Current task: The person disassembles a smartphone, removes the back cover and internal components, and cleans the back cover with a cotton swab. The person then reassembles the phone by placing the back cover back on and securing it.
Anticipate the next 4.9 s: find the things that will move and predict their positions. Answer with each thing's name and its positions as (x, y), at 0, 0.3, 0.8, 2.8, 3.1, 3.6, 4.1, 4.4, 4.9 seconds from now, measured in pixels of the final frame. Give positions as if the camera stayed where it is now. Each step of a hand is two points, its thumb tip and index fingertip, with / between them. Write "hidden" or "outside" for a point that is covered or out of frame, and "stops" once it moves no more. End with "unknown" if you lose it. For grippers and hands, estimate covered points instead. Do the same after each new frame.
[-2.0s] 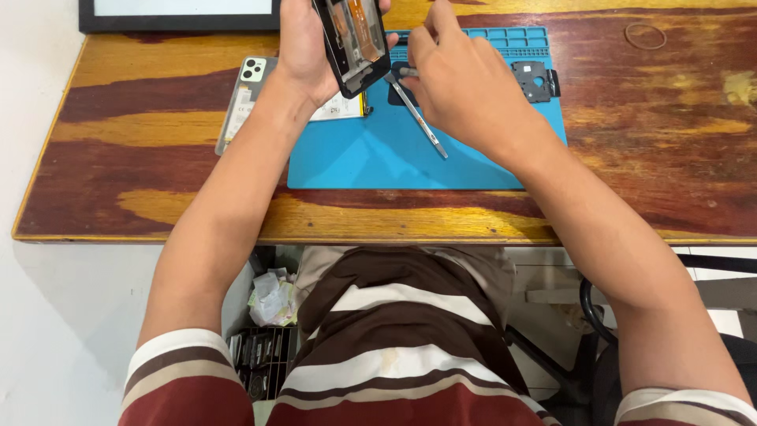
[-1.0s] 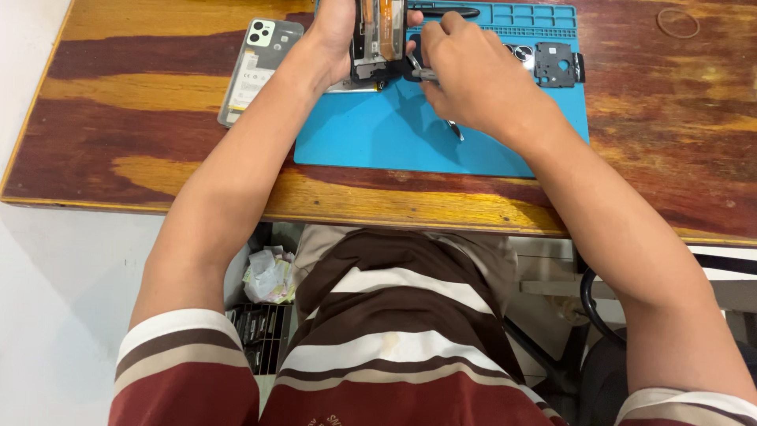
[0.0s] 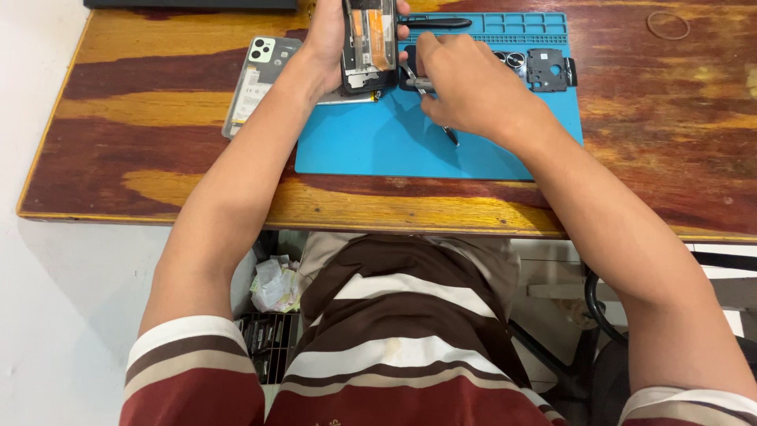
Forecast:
opened black smartphone: (369, 39) (370, 37) (370, 42) (383, 67) (366, 63) (364, 60) (373, 62) stops
flat metal pry tool: (429, 104) (429, 104) (429, 104) (429, 104) (429, 104) (393, 59) (397, 32) (406, 32) (391, 30)
silver precision screwdriver: (420, 83) (420, 77) (421, 77) hidden hidden hidden (418, 106) stops
left hand: outside/(398, 7) outside/(398, 9) outside/(396, 7) (384, 24)/(392, 39) (369, 10)/(371, 41) outside/(355, 37) outside/(367, 36) outside/(365, 37) outside/(378, 33)
right hand: (429, 101)/(437, 68) (416, 85)/(440, 83) (422, 76)/(438, 80) unknown

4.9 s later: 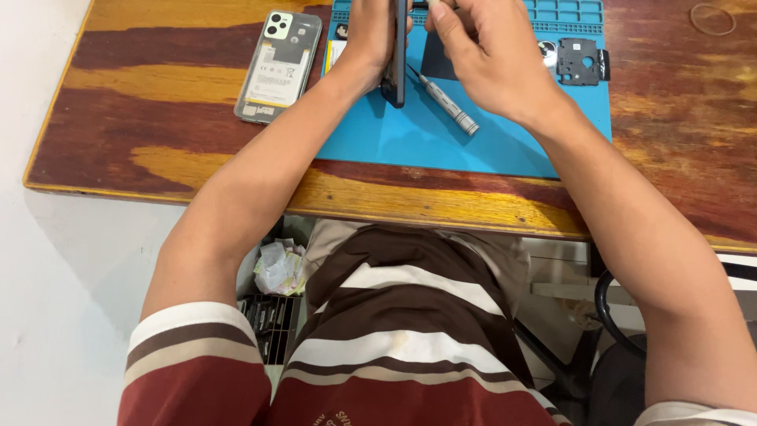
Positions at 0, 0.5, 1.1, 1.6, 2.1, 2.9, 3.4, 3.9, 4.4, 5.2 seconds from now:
opened black smartphone: (396, 47) (405, 23) outside outside outside outside outside outside outside outside
flat metal pry tool: (447, 7) (434, 3) outside hidden hidden hidden hidden hidden hidden hidden
left hand: outside/(400, 14) outside outside outside outside outside outside outside outside outside
right hand: (436, 6)/(438, 29) (397, 111)/outside (393, 102)/outside (395, 57)/(434, 59) (405, 34)/(451, 41) (420, 29)/(443, 40) (426, 10)/(461, 4) outside (436, 21)/outside (421, 42)/(420, 17)

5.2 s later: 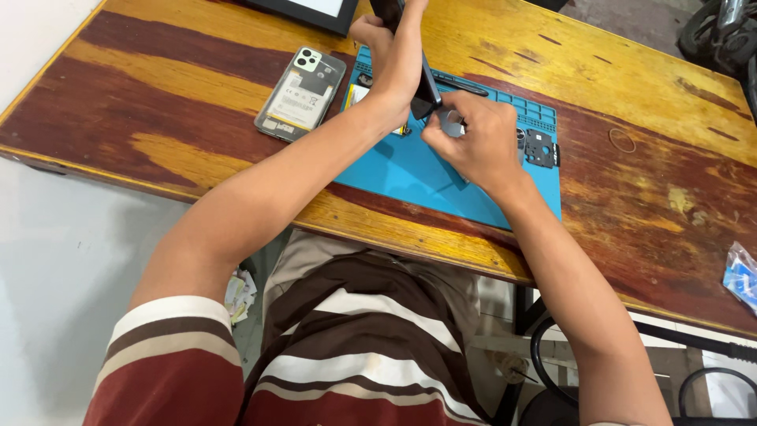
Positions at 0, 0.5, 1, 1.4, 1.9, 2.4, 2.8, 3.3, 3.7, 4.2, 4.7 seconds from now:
opened black smartphone: (419, 65) (424, 60) (424, 62) (440, 72) (447, 77) (458, 88) (464, 92) (465, 97) (469, 90) (424, 75) (420, 71)
black plastic phone midframe: hidden hidden hidden hidden hidden hidden hidden (548, 101) (567, 94) (489, 66) (497, 64)
left hand: outside/(389, 20) outside/(396, 18) (404, 2)/(420, 29) (440, 20)/(439, 35) (455, 34)/(448, 39) (464, 48)/(460, 50) (464, 51)/(458, 57) (474, 60)/(464, 59) (498, 112)/(477, 56) (447, 46)/(441, 50) (433, 33)/(444, 44)
right hand: (433, 116)/(438, 100) (436, 121)/(442, 118) (437, 123)/(443, 106) (452, 106)/(457, 91) (455, 105)/(468, 86) (480, 88)/(487, 57) (487, 81)/(489, 67) (510, 76)/(508, 88) (523, 63)/(516, 76) (490, 78)/(482, 83) (448, 100)/(451, 103)

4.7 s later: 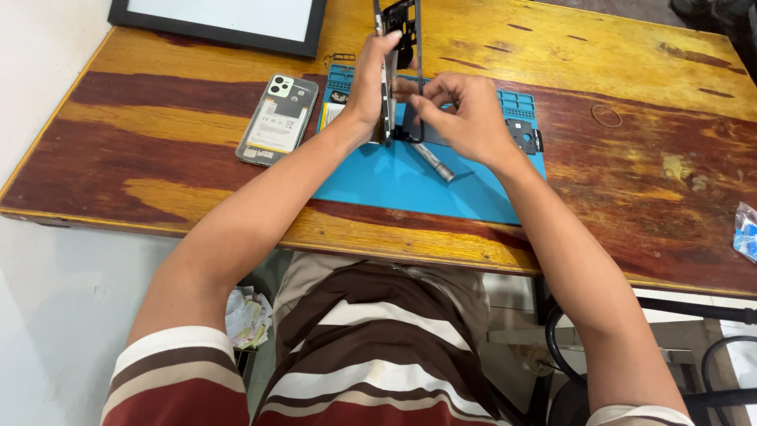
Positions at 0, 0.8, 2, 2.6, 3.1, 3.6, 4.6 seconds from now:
opened black smartphone: (386, 77) (357, 54) (320, 36) (317, 33) (320, 36) (314, 28) (304, 23)
black plastic phone midframe: (410, 69) (429, 47) (418, 94) (452, 104) stops
flat metal pry tool: (366, 76) (366, 76) (366, 76) (366, 76) (366, 76) (375, 75) (379, 86)
left hand: (390, 39)/(406, 47) (331, 3)/outside outside outside outside outside outside
right hand: (415, 100)/(420, 102) (456, 64)/(448, 73) (454, 116)/(457, 106) (404, 140)/(405, 132) (398, 111)/(402, 108) (380, 90)/(379, 85) (386, 83)/(400, 90)

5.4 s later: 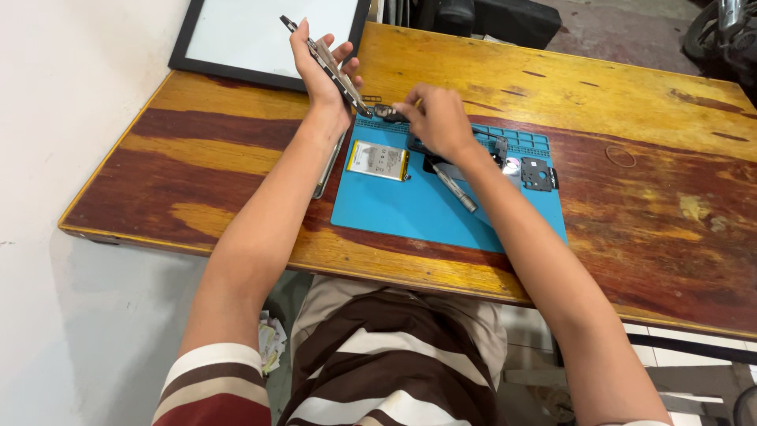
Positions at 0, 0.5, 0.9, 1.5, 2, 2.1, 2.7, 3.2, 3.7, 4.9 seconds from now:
opened black smartphone: (332, 67) (330, 69) (328, 66) (330, 70) (333, 72) (334, 66) (347, 77) (412, 109) (404, 117) (416, 132)
flat metal pry tool: (393, 114) (378, 131) (377, 127) (377, 120) (377, 123) (382, 120) (426, 86) (451, 135) (453, 114) (450, 121)
white phone battery with yellow edges: (378, 161) (378, 161) (378, 161) (378, 161) (375, 160) (378, 153) (393, 153) stops
left hand: (301, 29)/(333, 36) (298, 29)/(330, 36) (294, 30)/(327, 33) (297, 33)/(329, 36) (286, 30)/(342, 12) (290, 29)/(348, 13) (312, 30)/(374, 47) (423, 76)/(412, 66) (361, 56)/(408, 73) (436, 74)/(437, 76)
right hand: (398, 109)/(408, 110) (383, 135)/(389, 129) (374, 183)/(391, 137) (378, 152)/(396, 123) (380, 175)/(392, 146) (383, 172)/(396, 145) (423, 91)/(424, 86) (451, 139)/(451, 132) (418, 148)/(434, 124) (412, 152)/(416, 126)

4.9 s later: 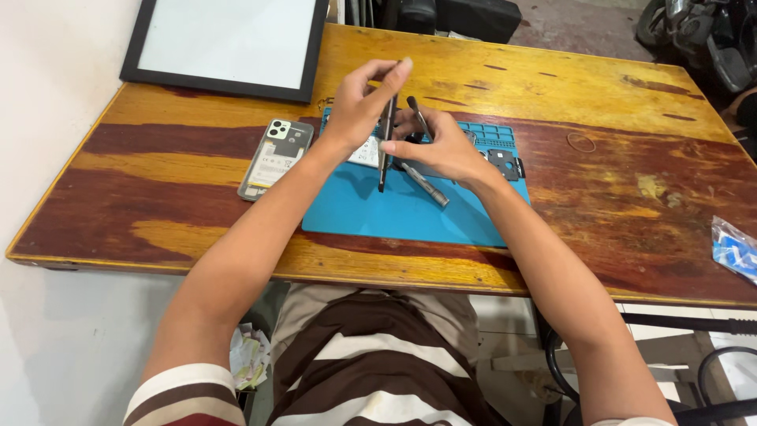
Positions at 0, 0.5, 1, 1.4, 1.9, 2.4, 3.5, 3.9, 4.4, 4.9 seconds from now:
opened black smartphone: (388, 130) (395, 135) (397, 137) (396, 138) (392, 135) (393, 137) (413, 134) (432, 134) (423, 121) (396, 151)
flat metal pry tool: (420, 118) (433, 112) (434, 109) (434, 109) (429, 110) (428, 112) hidden hidden (474, 86) (432, 136)
left hand: (404, 72)/(406, 73) (414, 97)/(412, 83) (414, 95)/(413, 88) (417, 112)/(417, 90) (406, 118)/(408, 85) (402, 121)/(405, 87) (423, 116)/(415, 83) (441, 176)/(430, 88) (429, 158)/(427, 86) (386, 182)/(409, 122)
right hand: (385, 151)/(387, 124) (401, 138)/(400, 111) (405, 137)/(405, 114) (400, 144)/(404, 108) (393, 149)/(409, 120) (396, 151)/(414, 120) (424, 144)/(415, 93) (448, 149)/(436, 89) (467, 102)/(456, 101) (436, 137)/(436, 131)

